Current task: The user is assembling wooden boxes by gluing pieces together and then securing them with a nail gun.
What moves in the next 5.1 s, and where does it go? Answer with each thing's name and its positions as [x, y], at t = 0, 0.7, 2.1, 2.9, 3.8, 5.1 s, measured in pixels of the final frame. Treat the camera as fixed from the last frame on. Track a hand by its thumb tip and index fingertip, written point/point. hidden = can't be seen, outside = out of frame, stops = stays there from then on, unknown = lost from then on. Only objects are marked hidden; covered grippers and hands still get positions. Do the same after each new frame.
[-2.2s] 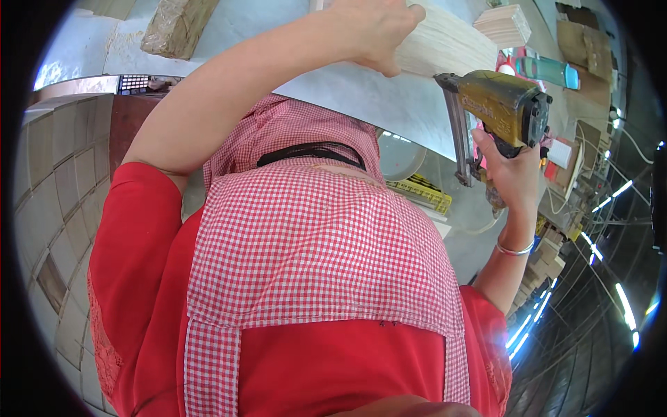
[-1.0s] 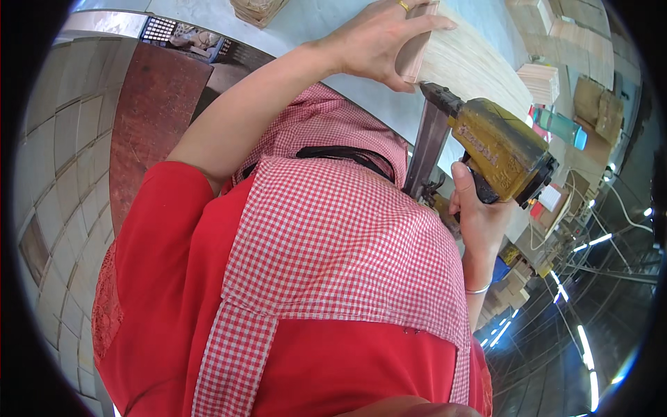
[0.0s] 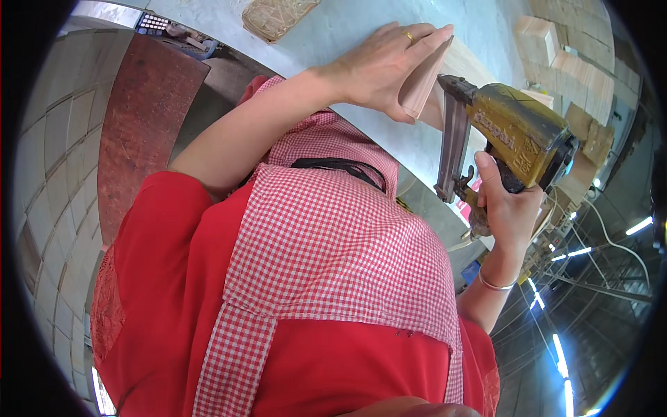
yellow pneumatic nail gun: [511, 133] [541, 187] hidden hidden hidden [484, 199]
assembled wooden box: [448, 79] [467, 95] [512, 53] hidden hidden hidden
left hand: [407, 111]/[450, 30] [416, 111]/[431, 10] [453, 44]/[458, 11] unknown
right hand: [481, 151]/[491, 147] [521, 187]/[522, 189] [505, 396]/[500, 399] outside outside [462, 414]/[467, 416]

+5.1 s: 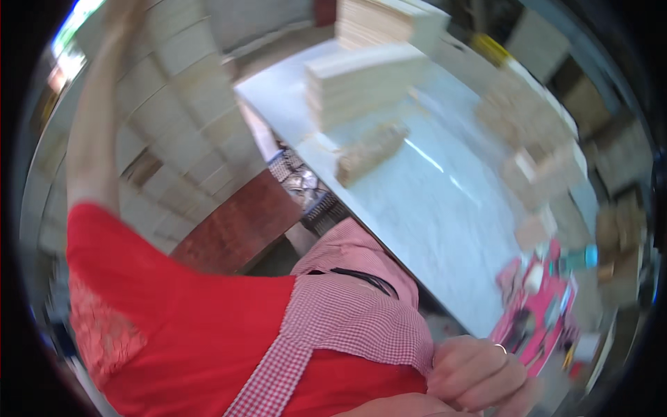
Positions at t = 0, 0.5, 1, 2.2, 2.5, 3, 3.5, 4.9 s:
long wooden plank: hidden hidden hidden [394, 179] [389, 174] [391, 174] [401, 182] [412, 186]
small wooden end piece: hidden hidden hidden [490, 251] [486, 253] [470, 245] [450, 245] [441, 234]
left hand: outside [463, 288]/[473, 284] [531, 273]/[531, 264] [379, 190]/[410, 167] [405, 222]/[434, 191] [447, 244]/[453, 219] [429, 242]/[456, 210] [436, 244]/[463, 210]
right hand: outside [531, 237]/[545, 250] [521, 228]/[534, 251] [475, 262]/[499, 237] [470, 261]/[494, 241] [471, 251]/[467, 253] [434, 249]/[454, 237] [424, 239]/[455, 224]

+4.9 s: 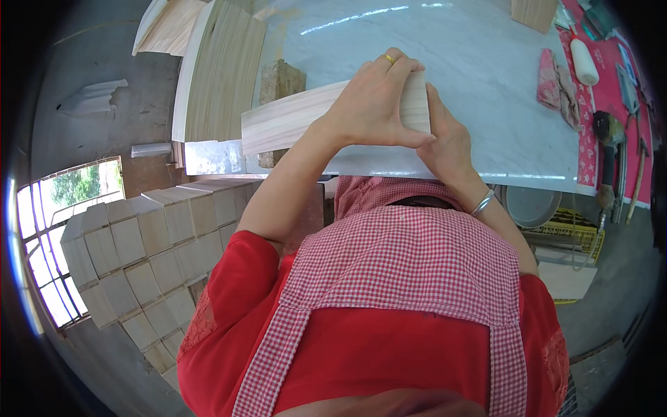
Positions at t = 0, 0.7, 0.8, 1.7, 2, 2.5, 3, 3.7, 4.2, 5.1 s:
yellow pneumatic nail gun: [609, 150] [609, 150] [609, 150] [609, 150] [609, 150] [608, 149] [601, 121] [504, 111] [501, 106] [473, 44]
small wooden end piece: [428, 106] [429, 106] [428, 107] hidden hidden hidden hidden [428, 133] hidden hidden
left hand: [422, 136]/[417, 67] [421, 135]/[414, 67] [420, 135]/[413, 68] [409, 133]/[409, 74] [406, 131]/[406, 76] [410, 129]/[409, 73] [429, 122]/[427, 61] [434, 127]/[422, 72] [433, 127]/[413, 73] [437, 131]/[414, 77]
right hand: [418, 127]/[430, 83] [409, 136]/[427, 69] [411, 147]/[424, 80] [418, 153]/[423, 131] [579, 137]/[588, 142] [594, 161]/[610, 153] [597, 151]/[605, 143] [519, 151]/[529, 109] [525, 142]/[527, 95] [510, 79]/[514, 44]

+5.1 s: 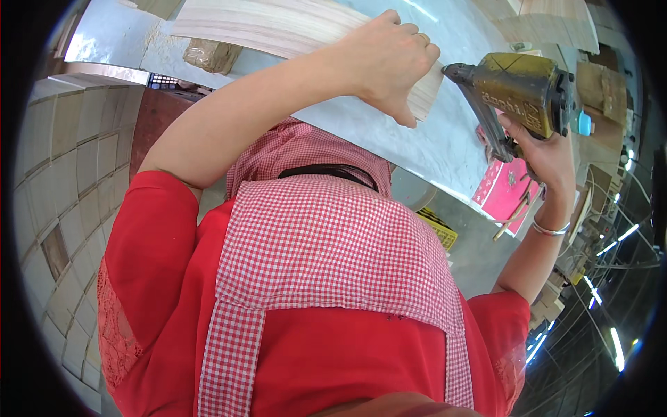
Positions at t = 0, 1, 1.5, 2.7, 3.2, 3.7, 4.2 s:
yellow pneumatic nail gun: [513, 94] [510, 187] [512, 198] stops
long wooden plank: [311, 36] [439, 17] [357, 61] [400, 57] stops
left hand: [403, 112]/[414, 57] outside [316, 59]/[317, 60] [433, 128]/[472, 87] [435, 127]/[471, 85] [434, 126]/[468, 84] [433, 129]/[466, 83]
right hand: [500, 121]/[513, 101] [495, 182]/[516, 184] [499, 57]/[525, 91] [412, 111]/[450, 94] [411, 109]/[447, 93] [409, 108]/[448, 93] [419, 110]/[464, 94]

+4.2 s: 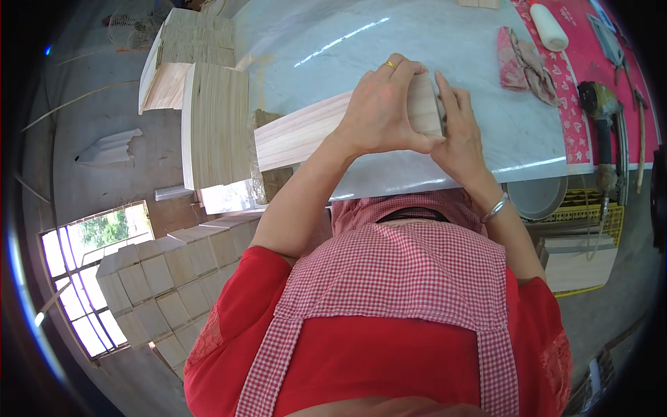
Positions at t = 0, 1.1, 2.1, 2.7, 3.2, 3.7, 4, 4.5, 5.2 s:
yellow pneumatic nail gun: [603, 123] [603, 123] [603, 123] [603, 123] [603, 123] [610, 91] [569, 96] [504, 107] [509, 92]
long wooden plank: [342, 123] [343, 121] [343, 121] [343, 123] [342, 119] [341, 106] [340, 103] [341, 106] [343, 110]
small wooden end piece: [441, 107] hidden hidden hidden hidden [444, 128] [444, 130] [442, 129] [439, 134]
left hand: [432, 138]/[419, 71] [429, 136]/[418, 70] [431, 138]/[419, 71] [437, 133]/[419, 67] [440, 128]/[423, 66] [447, 125]/[431, 59] [446, 126]/[432, 57] [451, 127]/[433, 70] [446, 130]/[419, 65]
right hand: [429, 125]/[439, 76] [440, 142]/[444, 127] [445, 126]/[451, 74] [453, 190]/[456, 129] [570, 131]/[595, 110] [609, 124]/[618, 112] [577, 130]/[587, 122] [519, 147]/[526, 104] [529, 128]/[525, 77]

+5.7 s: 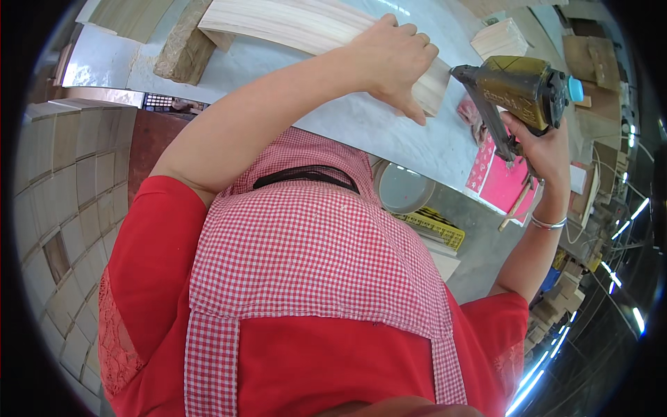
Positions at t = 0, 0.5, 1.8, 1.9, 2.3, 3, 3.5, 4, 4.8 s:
yellow pneumatic nail gun: [513, 96] [513, 91] [504, 185] [504, 185] [504, 185] [504, 185] [504, 185] [504, 185] hidden
long wooden plank: [325, 31] [325, 32] [324, 69] [325, 68] [332, 67] [374, 79] [372, 88] [372, 85] [341, 66]
small wooden end piece: [217, 40] [217, 40] [234, 34] [235, 33] [243, 30] [296, 32] [297, 33] [297, 35] [246, 17]
small wooden end piece: hidden hidden [401, 91] [401, 90] [413, 92] [440, 103] [463, 114] [465, 111] [442, 104]
white glue bottle with red nozzle: hidden hidden [511, 101] [504, 95] [538, 124] [407, 59] [350, 54] [360, 31] [529, 136]
left hand: [413, 113]/[422, 52] [412, 113]/[422, 51] [342, 102]/[358, 65] [341, 102]/[359, 63] [353, 102]/[369, 64] [379, 106]/[385, 62] [380, 104]/[384, 66] [379, 105]/[386, 61] [346, 89]/[360, 49]
right hand: [505, 115]/[514, 100] [505, 112]/[514, 97] [492, 103]/[510, 112] [486, 93]/[504, 104] [521, 115]/[530, 125] [427, 68]/[446, 50] [365, 61]/[398, 36] [372, 33]/[401, 22] [532, 153]/[538, 140]

